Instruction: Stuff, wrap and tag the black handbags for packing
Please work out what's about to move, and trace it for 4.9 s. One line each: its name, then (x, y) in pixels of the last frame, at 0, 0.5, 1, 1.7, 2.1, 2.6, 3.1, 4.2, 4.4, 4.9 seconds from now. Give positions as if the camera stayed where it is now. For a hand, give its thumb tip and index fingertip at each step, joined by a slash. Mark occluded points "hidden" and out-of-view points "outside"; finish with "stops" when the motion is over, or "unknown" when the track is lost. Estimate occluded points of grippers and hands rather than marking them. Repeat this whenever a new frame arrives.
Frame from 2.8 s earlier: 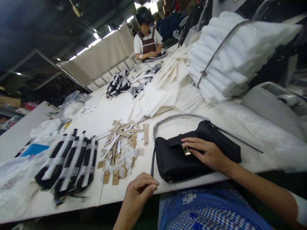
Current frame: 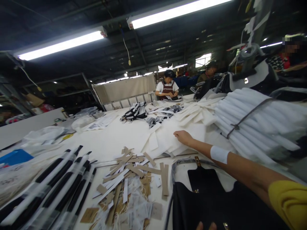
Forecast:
black handbag with gold clasp: hidden hidden outside outside outside outside (236, 226) (229, 222) (229, 224) (231, 222)
thin white protective sheet: (175, 137) (175, 134) (221, 188) (230, 211) (232, 216) (236, 227) (232, 216) (226, 219) (226, 220) (228, 215)
right hand: (173, 139)/(173, 136) (174, 124)/(174, 123) (259, 222)/(240, 215) outside outside/(234, 221) outside outside outside outside outside/(222, 218)

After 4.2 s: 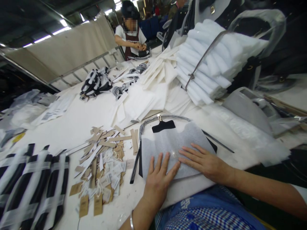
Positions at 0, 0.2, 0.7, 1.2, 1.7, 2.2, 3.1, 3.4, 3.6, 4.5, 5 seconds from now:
black handbag with gold clasp: (175, 153) (175, 154) (176, 153) (175, 152) (175, 151) (176, 151) (175, 151) (170, 146) (170, 143) (171, 145) (175, 148)
thin white protective sheet: (174, 152) (174, 152) (175, 150) (174, 150) (174, 150) (174, 151) (174, 150) (170, 145) (169, 143) (171, 146) (174, 150)
left hand: (167, 172)/(180, 162) (167, 177)/(179, 166) (177, 178)/(180, 163) (177, 172)/(170, 168) (176, 167)/(171, 156) (176, 166)/(171, 154) (171, 166)/(169, 149) (165, 152)/(161, 140) (160, 142)/(158, 136) (160, 137)/(162, 136) (175, 170)/(171, 144)
right hand: (195, 164)/(180, 159) (194, 174)/(180, 160) (178, 160)/(171, 153) (178, 158)/(168, 150) (182, 158)/(174, 151) (184, 158)/(175, 157) (184, 157)/(173, 149) (181, 143)/(173, 134) (180, 136)/(173, 131) (177, 132)/(172, 135) (180, 149)/(172, 135)

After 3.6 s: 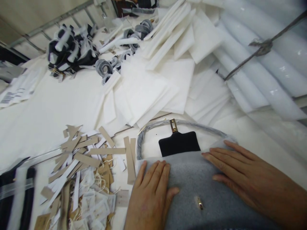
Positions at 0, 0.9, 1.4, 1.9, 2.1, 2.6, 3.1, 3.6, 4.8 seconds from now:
black handbag with gold clasp: (199, 195) (200, 196) (204, 199) (211, 208) (214, 218) (206, 215) (207, 217) (198, 208) (206, 213)
thin white protective sheet: (198, 195) (200, 199) (203, 203) (213, 211) (214, 214) (204, 215) (211, 229) (202, 219) (208, 216)
left hand: (179, 189)/(171, 167) (176, 171)/(177, 164) outside/(200, 192) outside/(203, 200) outside/(202, 200) outside/(194, 201) outside outside outside/(209, 228)
right hand: (216, 177)/(201, 161) (212, 169)/(197, 166) (213, 198)/(200, 173) (177, 135)/(173, 128) (187, 161)/(179, 152) (215, 215)/(193, 214) (212, 210)/(192, 211) (196, 201)/(197, 202) (249, 117)/(240, 111)

